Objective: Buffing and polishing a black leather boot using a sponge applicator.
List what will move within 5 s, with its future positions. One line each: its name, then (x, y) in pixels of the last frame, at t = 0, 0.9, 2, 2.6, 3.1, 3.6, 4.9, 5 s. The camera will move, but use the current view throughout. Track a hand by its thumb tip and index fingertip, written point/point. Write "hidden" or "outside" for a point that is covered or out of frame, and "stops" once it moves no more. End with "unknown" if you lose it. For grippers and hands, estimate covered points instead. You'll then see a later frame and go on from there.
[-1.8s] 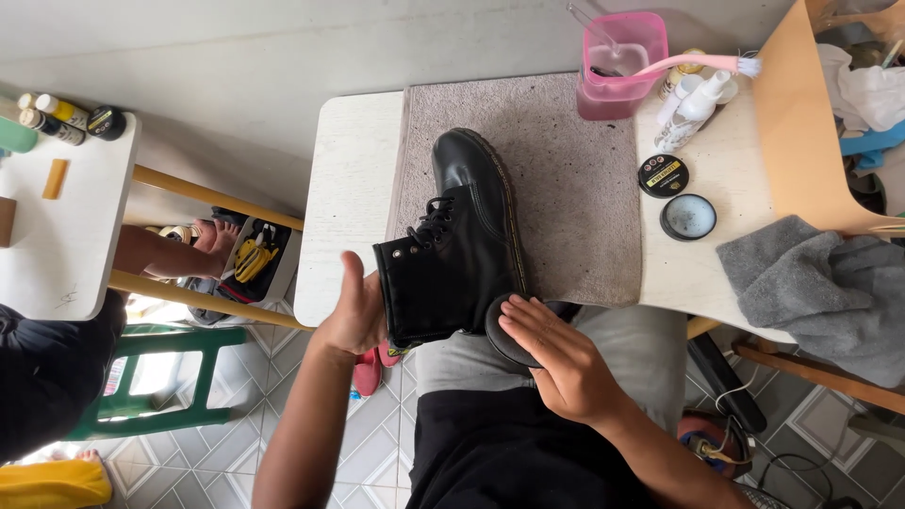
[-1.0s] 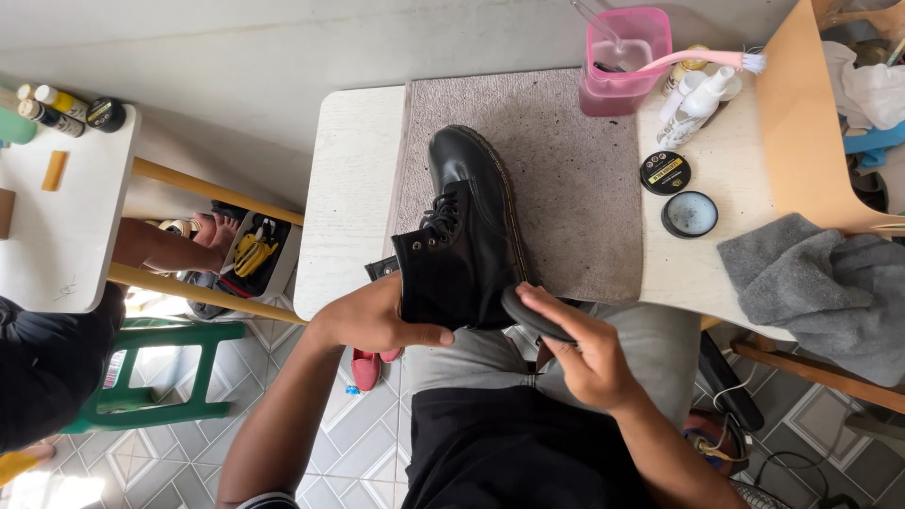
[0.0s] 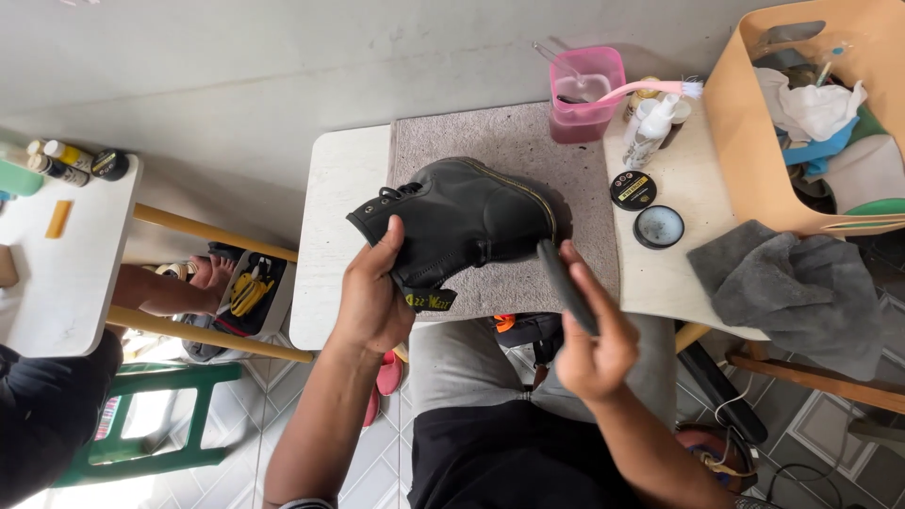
black leather boot: (460, 223) (503, 240) (485, 236) (480, 241) (434, 240) (492, 182) (500, 224) (485, 229)
round black sponge applicator: (566, 286) (549, 325) (566, 272) (528, 298) (665, 235) (677, 241) (622, 233) (570, 208)
left hand: (397, 219)/(429, 217) (461, 241)/(496, 234) (426, 263)/(463, 250) (416, 265)/(457, 252) (324, 231)/(387, 219) (482, 85)/(513, 147) (513, 157)/(514, 184) (511, 165)/(512, 189)
right hand: (573, 304)/(577, 268) (577, 355)/(564, 321) (575, 292)/(554, 265) (539, 328)/(505, 301) (662, 253)/(655, 223) (662, 259)/(653, 227) (619, 247)/(628, 219) (575, 229)/(566, 201)

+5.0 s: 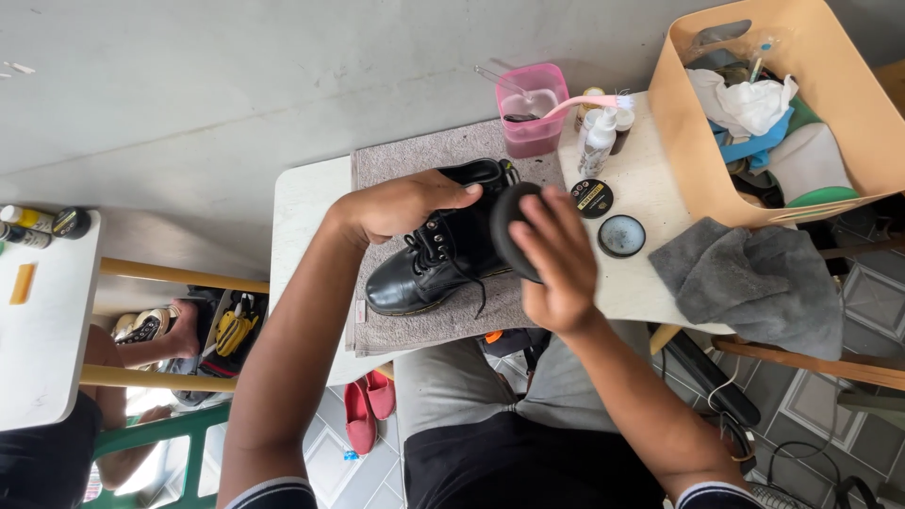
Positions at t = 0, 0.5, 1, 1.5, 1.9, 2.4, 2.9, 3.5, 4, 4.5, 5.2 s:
black leather boot: (450, 250) (469, 237) (465, 233) (470, 235) (475, 222) (456, 230) stops
round black sponge applicator: (518, 230) (564, 242) (481, 272) (511, 265) (499, 284) (435, 319) (422, 311) (363, 308) (401, 349) (405, 346) (391, 308)
left hand: (465, 188)/(470, 209) (500, 168)/(500, 184) (493, 165)/(498, 189) (479, 191)/(493, 173) (469, 253)/(445, 242) (374, 211)/(380, 207) (379, 232)/(362, 210) (385, 240)/(365, 212) stops
right hand: (526, 250)/(512, 225) (569, 254)/(568, 224) (495, 292)/(468, 270) (529, 283)/(522, 253) (528, 275)/(532, 240) (449, 333)/(423, 313) (432, 333)/(408, 322) (377, 327)/(347, 312) (419, 345)/(387, 347) (421, 357)/(392, 343) (402, 324)/(367, 317)

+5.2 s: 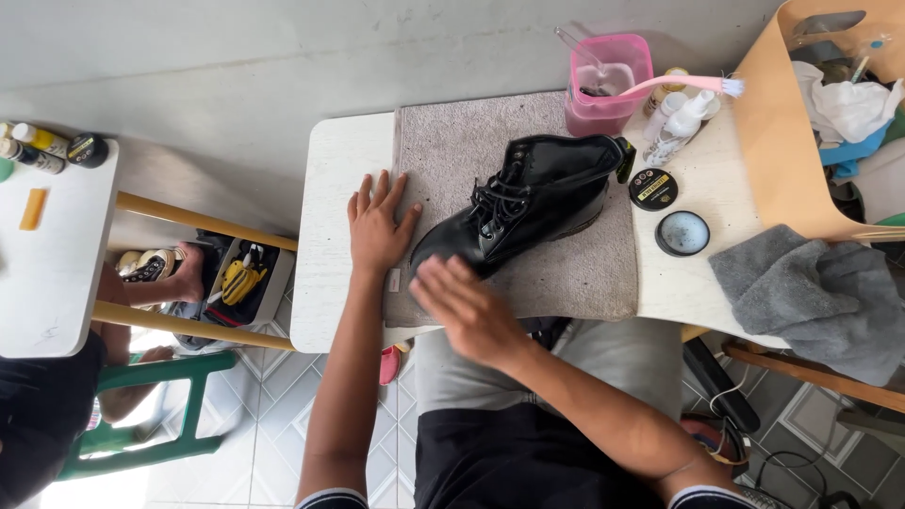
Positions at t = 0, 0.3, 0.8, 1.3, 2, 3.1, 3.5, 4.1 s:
round black sponge applicator: (434, 280) (507, 258) (500, 276) (475, 297) (560, 216) (489, 273) (462, 285) (448, 304)
right hand: (443, 298)/(409, 286) (531, 292)/(526, 262) (517, 300)/(506, 269) (497, 319)/(477, 292) (583, 256)/(582, 221) (515, 303)/(508, 272) (467, 309)/(447, 287) (466, 320)/(435, 312)

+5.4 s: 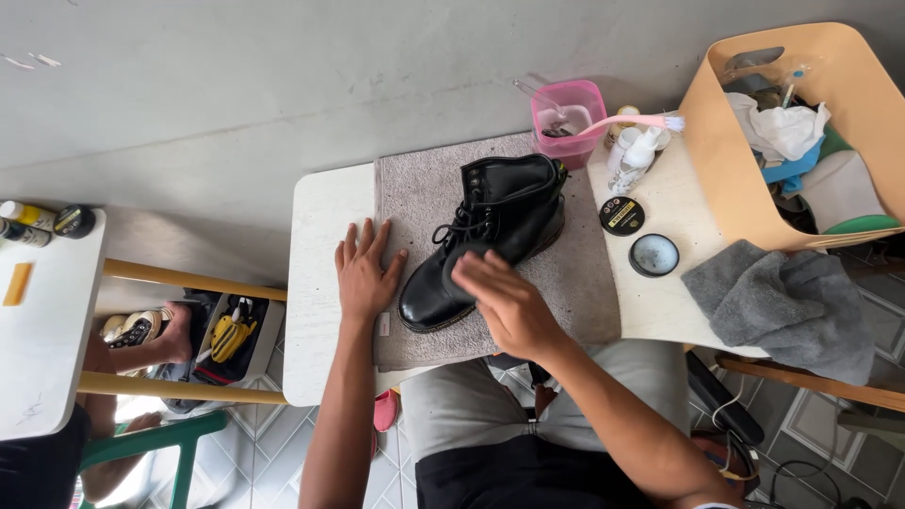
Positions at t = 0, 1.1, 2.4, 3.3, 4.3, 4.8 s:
round black sponge applicator: (468, 269) (542, 211) (415, 322) (403, 357) (525, 249) (572, 224)
right hand: (476, 294)/(451, 274) (542, 237)/(529, 210) (413, 350)/(390, 341) (411, 373)/(381, 367) (525, 276)/(526, 245) (581, 229)/(588, 207)

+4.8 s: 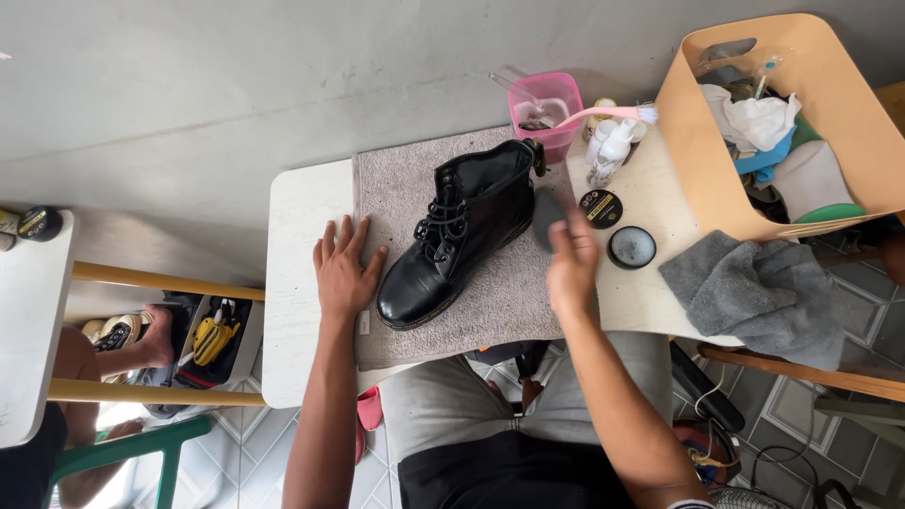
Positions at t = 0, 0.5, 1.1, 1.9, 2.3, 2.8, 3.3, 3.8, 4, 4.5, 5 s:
black leather boot: (461, 230) (461, 230) (467, 229) (453, 215) (425, 248) (416, 253) (416, 237) (416, 246) (415, 249) stops
round black sponge applicator: (552, 219) (586, 234) (558, 246) (568, 245) (629, 239) (654, 248) (395, 266) (453, 279) (457, 256) (480, 227) (476, 232)
left hand: (385, 247)/(367, 219) (376, 201)/(379, 208) (523, 141)/(499, 177) (426, 168)/(386, 177) (338, 284)/(348, 281) (381, 339)/(316, 249) (423, 338)/(377, 300) (424, 334)/(380, 290) stops
right hand: (560, 225)/(566, 202) (601, 246)/(611, 219) (574, 247)/(571, 220) (588, 251)/(590, 224) (638, 257)/(642, 228) (664, 267)/(661, 236) (408, 302)/(379, 288) (470, 294)/(439, 283) (467, 273)/(444, 251) (491, 248)/(470, 221) (492, 241)/(463, 233)

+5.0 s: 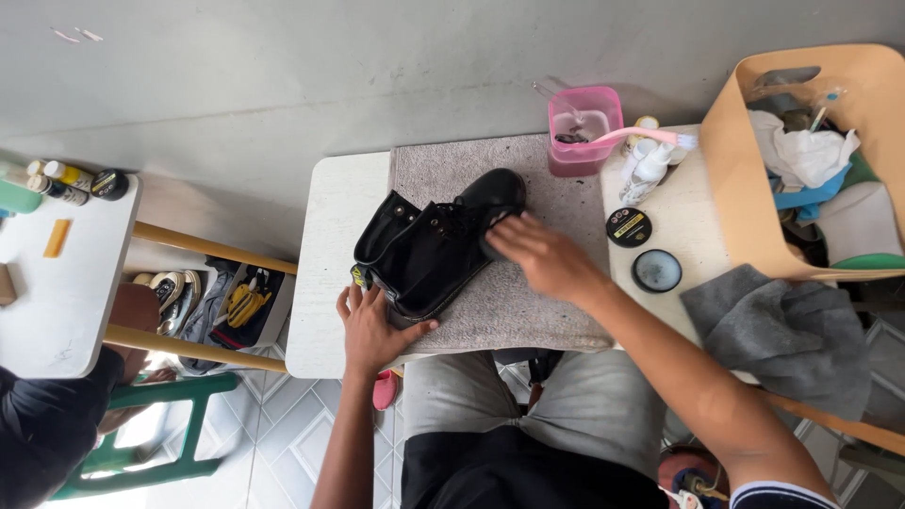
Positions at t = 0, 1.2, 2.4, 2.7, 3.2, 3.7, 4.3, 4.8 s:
black leather boot: (436, 247) (437, 253) (457, 257) (459, 259) (457, 256) (457, 260) (447, 261) (443, 266)
round black sponge applicator: (501, 236) (502, 220) (439, 340) (447, 364) (462, 294) (489, 293) (544, 323) (507, 246)
left hand: (439, 327)/(402, 280) (436, 329)/(399, 288) (436, 353)/(423, 301) (435, 357)/(429, 313) (436, 350)/(423, 303) (437, 349)/(424, 303) (395, 332)/(380, 282) (420, 336)/(409, 346)
right hand: (516, 247)/(488, 236) (510, 237)/(487, 222) (461, 362)/(436, 342) (462, 384)/(430, 379) (478, 329)/(457, 300) (506, 316)/(483, 292) (569, 322)/(557, 289) (504, 263)/(496, 234)

